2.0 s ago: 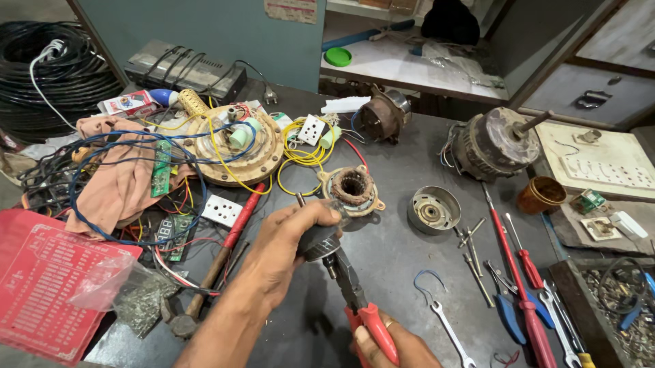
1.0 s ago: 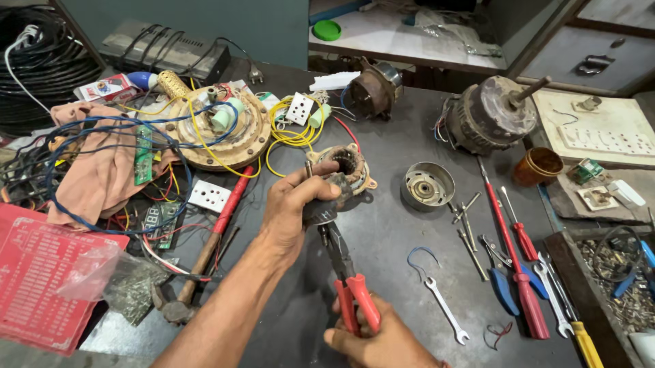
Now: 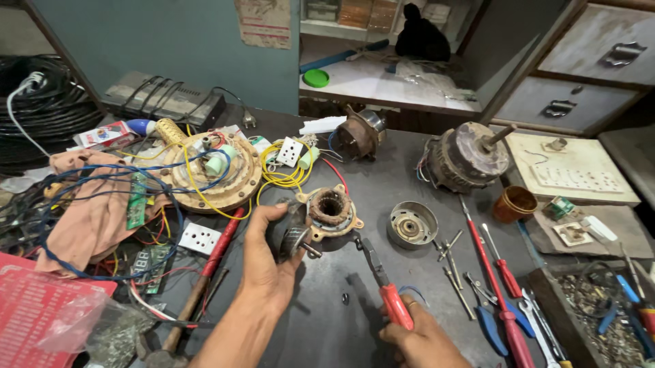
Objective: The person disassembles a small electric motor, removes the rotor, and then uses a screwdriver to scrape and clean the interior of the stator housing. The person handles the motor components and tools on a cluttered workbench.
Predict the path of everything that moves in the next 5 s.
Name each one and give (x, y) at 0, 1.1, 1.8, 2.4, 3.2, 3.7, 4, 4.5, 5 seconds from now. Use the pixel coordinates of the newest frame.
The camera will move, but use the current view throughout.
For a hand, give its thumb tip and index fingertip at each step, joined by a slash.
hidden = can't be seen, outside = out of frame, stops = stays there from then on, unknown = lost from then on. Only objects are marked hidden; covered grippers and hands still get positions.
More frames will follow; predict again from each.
motor rotor with black end cap: (290, 233) (281, 241) (279, 251) (314, 271) (331, 271) (330, 270) (332, 274) (322, 280) (329, 282)
red-handled pliers: (386, 287) (448, 293) stops
small black spacer: (358, 243) (392, 280) hidden hidden hidden hidden hidden hidden hidden
left hand: (276, 211)/(293, 212) (270, 212)/(281, 217) (275, 220)/(284, 224) (310, 238)/(337, 246) (323, 246)/(348, 250) (341, 248)/(365, 250) (333, 248)/(356, 256) (321, 252)/(344, 257) (329, 250)/(347, 261)
right hand: (382, 333)/(387, 313) (446, 317)/(475, 279) (352, 322)/(339, 311) (330, 308)/(348, 256) (336, 307)/(357, 257) (341, 305)/(360, 256) (339, 303)/(359, 258) (342, 315)/(368, 259) (365, 293)/(359, 280)

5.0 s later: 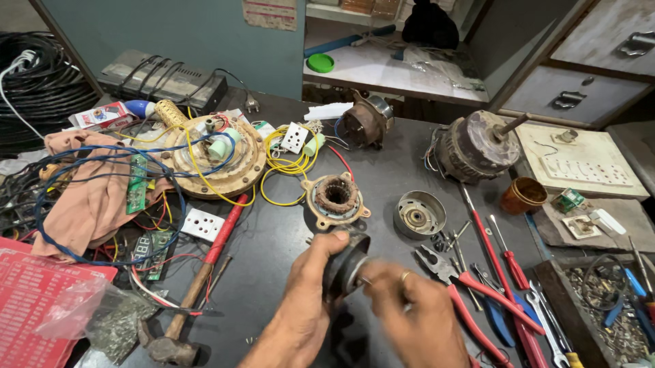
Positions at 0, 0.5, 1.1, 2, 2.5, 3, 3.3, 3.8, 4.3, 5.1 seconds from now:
motor rotor with black end cap: (347, 266) (344, 267) (336, 266) (264, 244) stops
stator housing with copper windings: (335, 200) (335, 200) (335, 200) (335, 200) (340, 174) (377, 273) (392, 269) (381, 281) (374, 286) (354, 278)
left hand: (337, 234)/(354, 246) (330, 237)/(347, 246) (328, 234)/(341, 249) (290, 222)/(233, 195) (305, 184)/(255, 158) (306, 204)/(273, 184) (318, 208)/(333, 208) (359, 256)/(359, 239) (354, 258)/(347, 244) (336, 255)/(325, 248)
right hand: (372, 279)/(364, 266) (368, 292)/(368, 270) (363, 291)/(369, 273) (355, 300)/(372, 266) (325, 202)/(353, 135) (416, 258)/(433, 203) (421, 254)/(406, 218) (426, 257)/(386, 244) (410, 260)/(381, 264) (385, 287)/(396, 264)

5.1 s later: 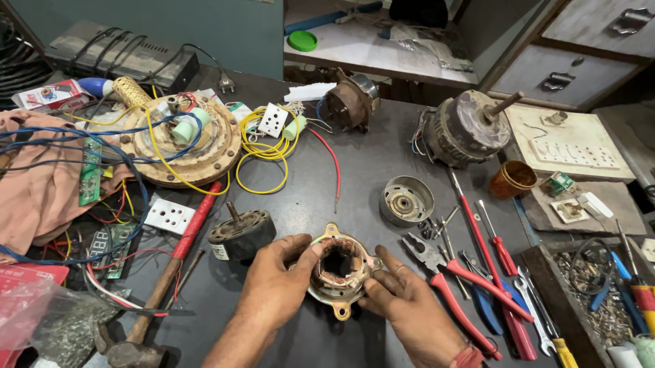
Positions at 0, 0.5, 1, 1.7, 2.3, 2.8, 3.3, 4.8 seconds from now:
stator housing with copper windings: (338, 270) (339, 271) (343, 269) (347, 264) (345, 272) (351, 272) (348, 266) (346, 265)
left hand: (318, 246)/(307, 239) (317, 253)/(300, 226) (341, 299)/(331, 231) (360, 268)/(351, 255) (344, 243)/(336, 238) (357, 246)/(350, 243) (348, 285)/(353, 263) (348, 285)/(353, 262)
right hand: (369, 278)/(381, 253) (390, 268)/(391, 248) (381, 284)/(380, 266) (380, 289)/(379, 268) (388, 270)/(390, 255) (405, 259)/(404, 250) (379, 278)/(379, 260) (377, 280)/(380, 261)

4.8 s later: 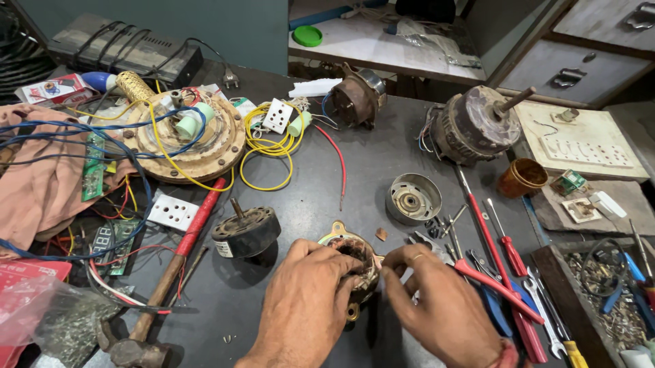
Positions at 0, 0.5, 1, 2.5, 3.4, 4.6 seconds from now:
left hand: (354, 283)/(359, 260) (353, 283)/(360, 258) (354, 284)/(357, 260) (343, 293)/(348, 269) (345, 296)/(347, 260) (346, 280)/(340, 272)
right hand: (384, 279)/(387, 259) (383, 280)/(375, 262) (386, 273)/(384, 257) (379, 281)/(379, 264) (379, 281)/(384, 266) (364, 285)/(370, 268)

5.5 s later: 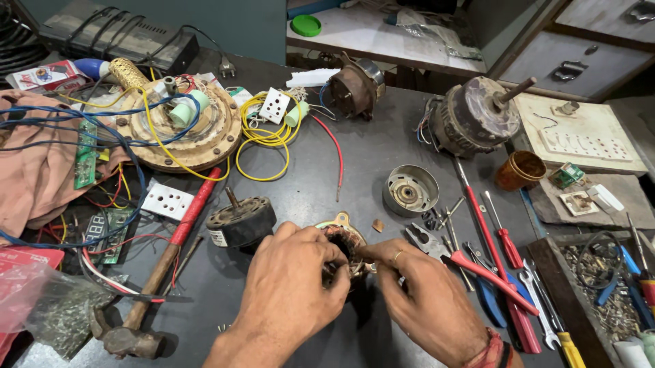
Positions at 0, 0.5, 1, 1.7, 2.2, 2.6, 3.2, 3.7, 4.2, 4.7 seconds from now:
left hand: (344, 271)/(341, 260) (348, 277)/(337, 261) (328, 282)/(329, 258) (329, 278)/(332, 258) (350, 274)/(340, 252) (342, 271)/(336, 263) (345, 275)/(337, 262) (340, 269)/(334, 261) (339, 263)/(335, 253) (338, 253)/(338, 240)
right hand: (380, 266)/(362, 251) (360, 281)/(355, 254) (353, 280)/(349, 259) (348, 275)/(349, 258) (366, 279)/(351, 256) (366, 280)/(356, 258) (366, 279)/(360, 261) (358, 276)/(351, 252) stops

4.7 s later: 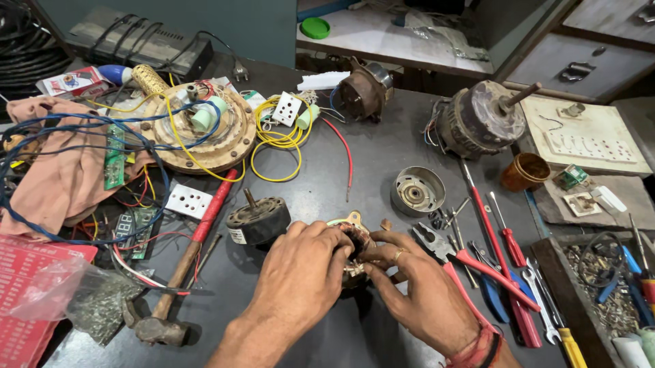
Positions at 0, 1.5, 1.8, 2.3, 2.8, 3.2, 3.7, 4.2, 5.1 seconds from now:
left hand: (345, 254)/(346, 241) (326, 264)/(339, 255) (336, 261)/(344, 248) (337, 263)/(339, 252) (343, 270)/(346, 258) (342, 272)/(343, 259) (346, 263)/(350, 257) stops

